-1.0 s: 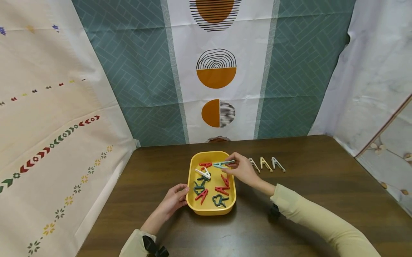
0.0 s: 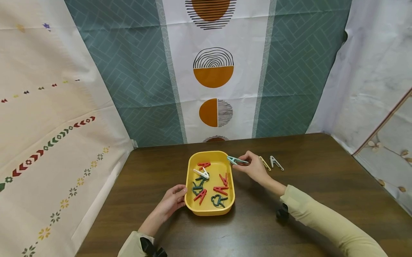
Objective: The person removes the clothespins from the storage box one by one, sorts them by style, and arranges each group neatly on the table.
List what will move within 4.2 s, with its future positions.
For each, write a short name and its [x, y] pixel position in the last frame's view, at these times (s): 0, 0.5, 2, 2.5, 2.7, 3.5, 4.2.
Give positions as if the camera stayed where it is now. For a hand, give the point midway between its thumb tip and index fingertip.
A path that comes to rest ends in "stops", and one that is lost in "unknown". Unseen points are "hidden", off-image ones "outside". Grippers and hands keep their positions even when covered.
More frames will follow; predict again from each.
mint green clothespin: [236, 161] [242, 159] [264, 154] [270, 154] [272, 155] [281, 156] [286, 160]
right hand: [235, 164] [241, 163] [262, 158] [268, 158] [270, 158] [279, 159] [284, 162]

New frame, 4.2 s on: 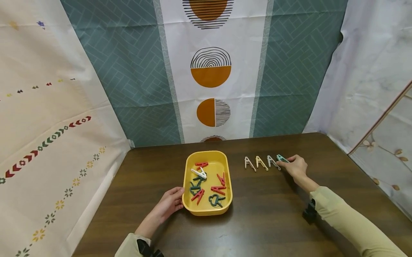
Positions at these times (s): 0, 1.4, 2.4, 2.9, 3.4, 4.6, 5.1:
right hand: [281, 162] [281, 159] [276, 149] [268, 152] [261, 151] [244, 154] [238, 154]

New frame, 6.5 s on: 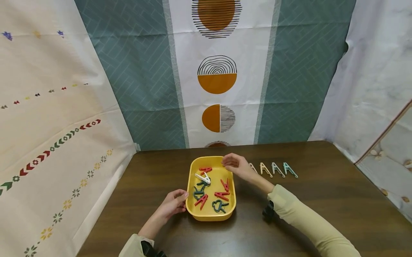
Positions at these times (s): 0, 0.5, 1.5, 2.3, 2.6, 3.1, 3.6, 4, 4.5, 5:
white clothespin: [204, 178] [204, 178] [204, 178] [204, 178] [204, 178] [204, 179] [205, 182] [204, 183] [203, 182] [204, 170]
right hand: [222, 163] [215, 167] [208, 173] [203, 178] [202, 178] [203, 179] [204, 179] [204, 181] [205, 183] [203, 172]

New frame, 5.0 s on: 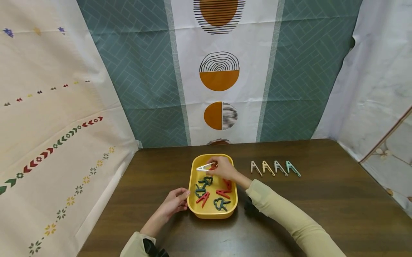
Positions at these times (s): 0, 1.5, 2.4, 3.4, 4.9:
white clothespin: [205, 168] [240, 155] [262, 156] [284, 156] [304, 164]
right hand: [205, 170] [240, 155] [262, 157] [285, 157] [303, 169]

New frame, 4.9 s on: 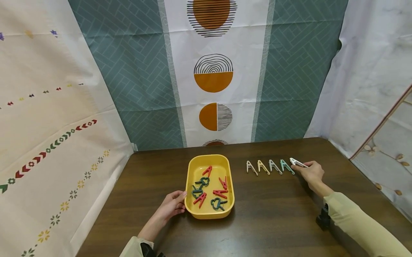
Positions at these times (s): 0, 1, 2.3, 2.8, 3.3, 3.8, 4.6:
right hand: [297, 167] [298, 169] [279, 155] [267, 154] [256, 157] [242, 162] [223, 171]

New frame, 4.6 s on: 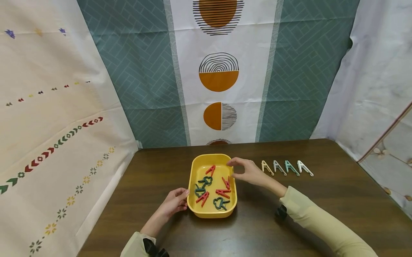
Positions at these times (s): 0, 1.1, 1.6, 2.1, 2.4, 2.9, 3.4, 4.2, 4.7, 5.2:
dark green rounded clip: [220, 203] [220, 203] [220, 203] [218, 203] [215, 201] [216, 201] [215, 192] [228, 180] [240, 177] [252, 181]
right hand: [226, 171] [217, 200] [217, 205] [214, 206] [212, 204] [213, 204] [212, 194] [224, 181] [237, 179] [249, 182]

